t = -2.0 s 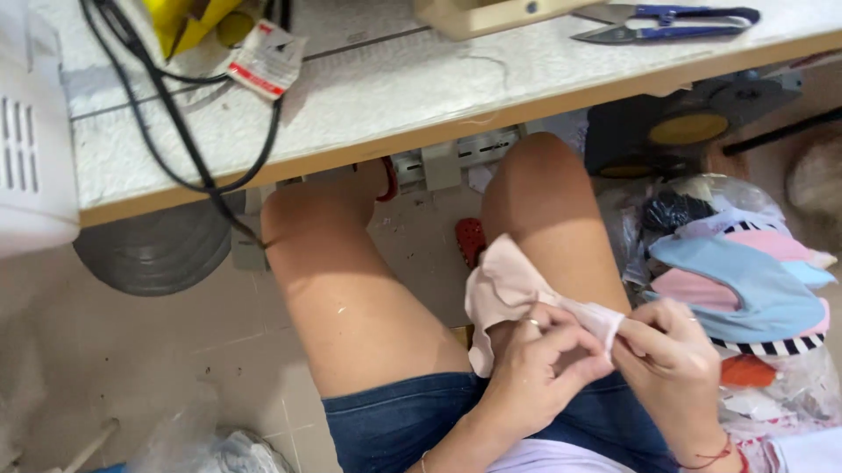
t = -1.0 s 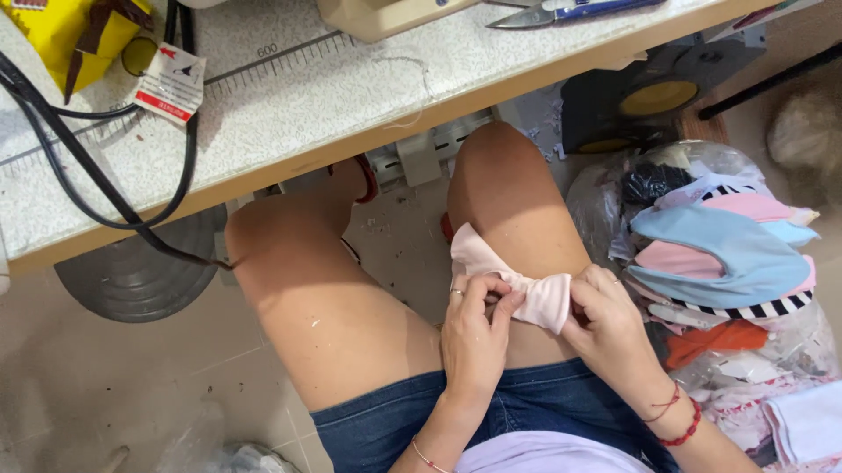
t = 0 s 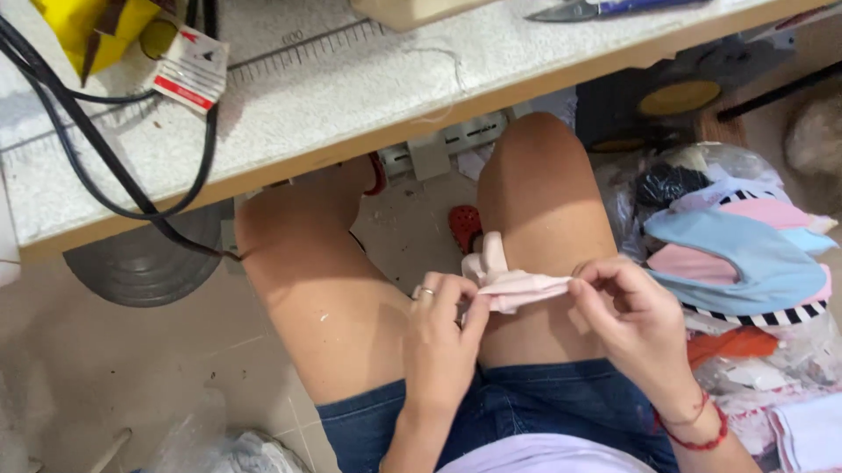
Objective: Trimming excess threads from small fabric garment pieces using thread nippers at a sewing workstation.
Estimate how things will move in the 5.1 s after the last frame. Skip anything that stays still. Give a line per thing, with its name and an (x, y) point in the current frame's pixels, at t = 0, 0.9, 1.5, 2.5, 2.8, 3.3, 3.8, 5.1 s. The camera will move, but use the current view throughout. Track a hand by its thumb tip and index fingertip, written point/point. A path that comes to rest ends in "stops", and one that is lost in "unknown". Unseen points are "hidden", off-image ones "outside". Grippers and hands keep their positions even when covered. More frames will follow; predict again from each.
pale pink fabric piece: (513, 284) (516, 321) (516, 299) (494, 290) (495, 296) (482, 304) (479, 313) (481, 291)
left hand: (484, 297)/(473, 303) (478, 286)/(485, 300) (475, 318)/(481, 309) (466, 317)/(463, 317) (462, 317)/(464, 325) (440, 328)/(448, 337) (426, 315)/(442, 321) (453, 317)/(445, 321)
right hand: (577, 282)/(579, 289) (525, 346)/(531, 339) (534, 345)/(511, 331) (499, 329)/(494, 312) (501, 314)/(502, 321) (522, 301)/(523, 297) (524, 280)/(523, 287) (540, 279)/(538, 287)

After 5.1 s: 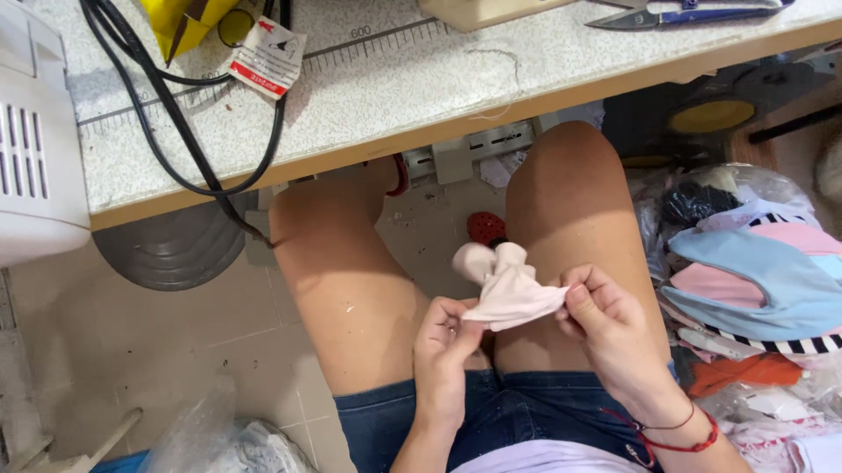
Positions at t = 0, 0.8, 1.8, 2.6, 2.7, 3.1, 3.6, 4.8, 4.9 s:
pale pink fabric piece: (508, 294) (509, 336) (509, 315) (503, 308) (498, 311) (528, 271) (543, 301) (567, 289) (565, 291)
left hand: (478, 318)/(470, 321) (482, 307)/(489, 321) (505, 338)/(486, 317) (493, 315)/(480, 322) (488, 313)/(473, 322) (448, 305)/(432, 325) (533, 314)/(532, 310) (498, 287)/(516, 308) (493, 290)/(512, 312)
right hand: (567, 286)/(565, 294) (534, 288)/(534, 302) (544, 285)/(543, 291) (533, 315)/(535, 304) (529, 319)/(531, 314) (578, 286)/(580, 288) (584, 294)/(579, 296) (656, 287)/(654, 287) (657, 283)/(652, 284)

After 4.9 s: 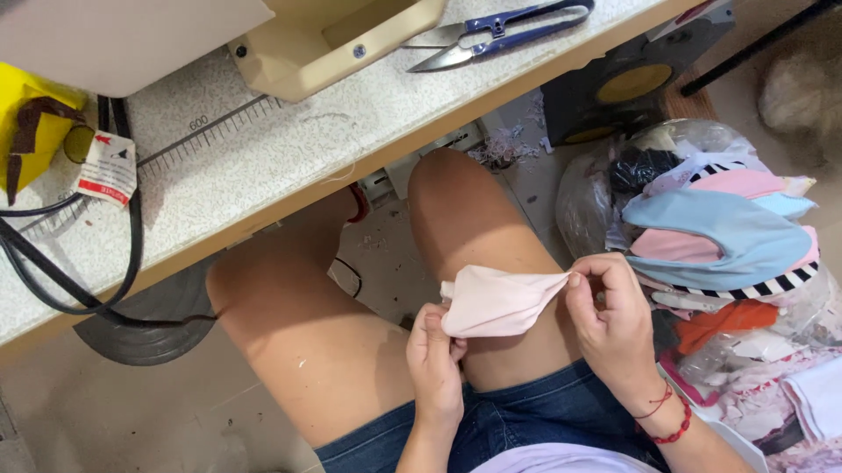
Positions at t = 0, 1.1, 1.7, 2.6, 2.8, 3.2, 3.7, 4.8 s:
pale pink fabric piece: (497, 301) (500, 286) (514, 278) (557, 277) (568, 288) (523, 298) (515, 276) (563, 281)
left hand: (430, 313)/(454, 330) (415, 303)/(404, 318) (492, 284)/(483, 280) (566, 305)/(559, 302) (567, 306)/(572, 303) (497, 325)/(486, 327) (408, 314)/(414, 326) (485, 326)/(489, 313)
right hand: (578, 276)/(575, 277) (589, 239)/(578, 243) (565, 259)/(574, 281) (548, 308)/(546, 299) (559, 304)/(554, 301) (549, 299)/(556, 308) (644, 258)/(637, 266) (666, 245)/(663, 238)

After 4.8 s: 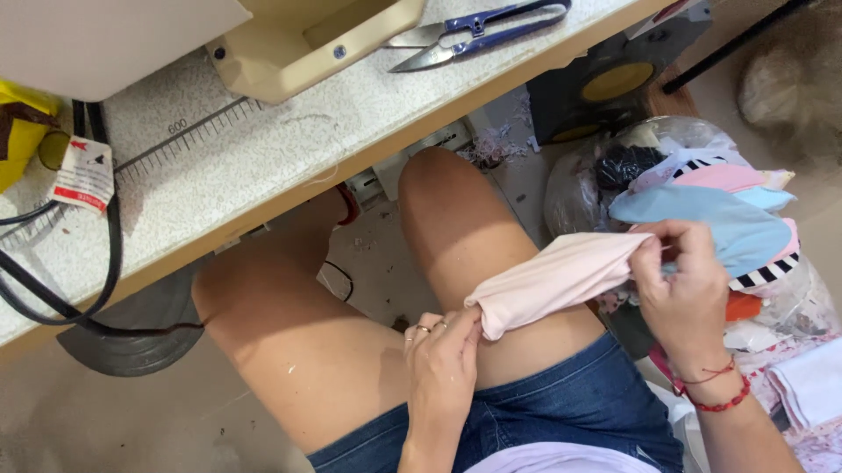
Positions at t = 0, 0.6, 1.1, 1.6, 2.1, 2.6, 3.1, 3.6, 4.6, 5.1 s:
pale pink fabric piece: (553, 279) (528, 281) (523, 285) (523, 281) (514, 282) (526, 279) (534, 286) (530, 302) (552, 283) (543, 285)
left hand: (477, 326)/(481, 313) (469, 331)/(472, 349) (485, 328)/(481, 341) (478, 321)/(485, 332) (447, 321)/(468, 301) (448, 328)/(440, 328) (453, 332)/(432, 343) (466, 339)/(419, 356) (470, 325)/(448, 339) (472, 325)/(462, 319)
right hand: (652, 241)/(649, 234) (600, 266)/(610, 252) (580, 275)/(566, 255) (595, 266)/(584, 263) (595, 262)/(590, 259) (630, 250)/(621, 246) (642, 266)/(631, 265) (626, 295)/(618, 288) (492, 354)/(498, 319) (475, 339)/(484, 336)

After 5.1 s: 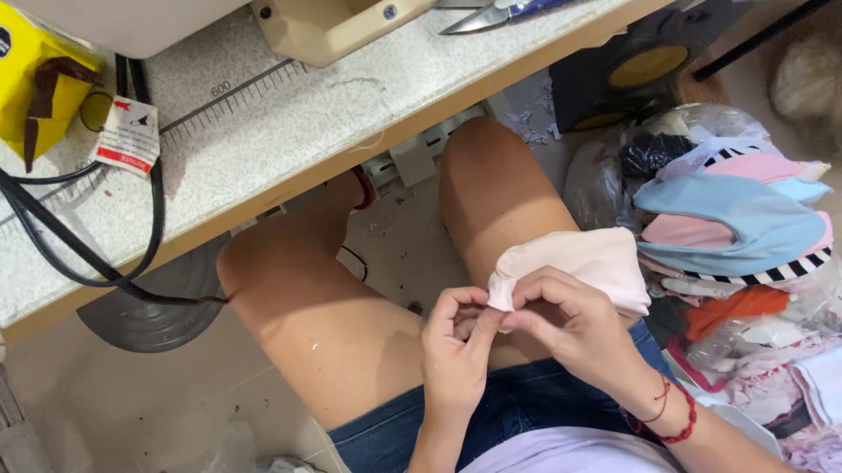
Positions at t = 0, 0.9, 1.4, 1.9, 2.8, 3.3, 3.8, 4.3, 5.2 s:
pale pink fabric piece: (576, 267) (553, 293) (548, 266) (552, 269) (514, 281) (487, 304) (476, 306) (446, 275) (449, 275)
left hand: (500, 306)/(489, 300) (504, 284)/(505, 281) (506, 318)/(498, 311) (407, 348)/(403, 349) (474, 309)/(457, 336) (464, 322)/(424, 316) (454, 311)/(457, 312) (487, 312)/(462, 310) (451, 305)/(447, 300)
right hand: (504, 319)/(513, 316) (550, 321)/(563, 310) (557, 292)/(531, 276) (636, 228)/(637, 227) (538, 294)/(583, 275) (550, 282)/(553, 273) (507, 303)/(498, 301) (488, 299)/(484, 296) (477, 290)/(474, 277)

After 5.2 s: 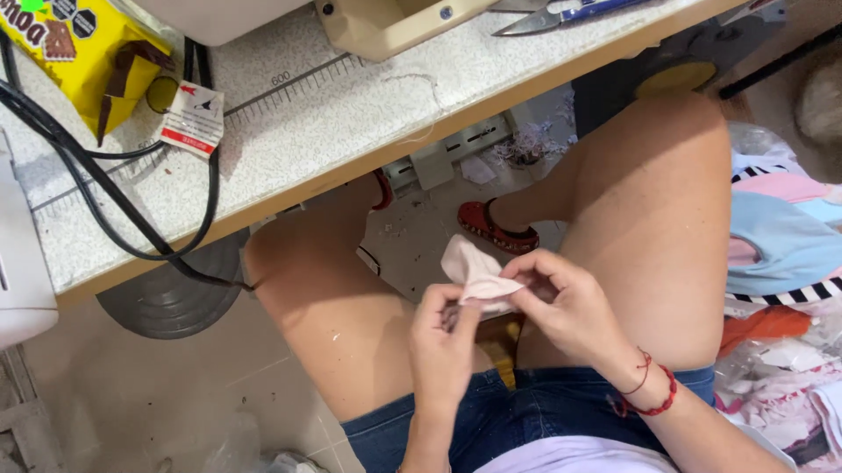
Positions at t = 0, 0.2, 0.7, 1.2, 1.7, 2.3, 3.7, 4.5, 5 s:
pale pink fabric piece: (478, 275) (479, 269) (499, 310) (501, 288) (483, 265) (479, 275) (499, 309) (492, 291) (476, 288)
left hand: (477, 304)/(474, 300) (460, 302)/(462, 301) (473, 281)/(473, 288) (480, 308)/(478, 302) (382, 324)/(384, 320) (473, 305)/(487, 305) (458, 300)/(459, 302) (466, 301)/(464, 295) (475, 303)/(473, 290)
right hand: (505, 291)/(503, 278) (517, 278)/(503, 268) (497, 328)/(493, 316) (521, 289)/(510, 272) (576, 219)/(577, 225) (489, 311)/(491, 309) (521, 329)/(524, 312) (506, 307)/(509, 301) (519, 285)/(516, 274)

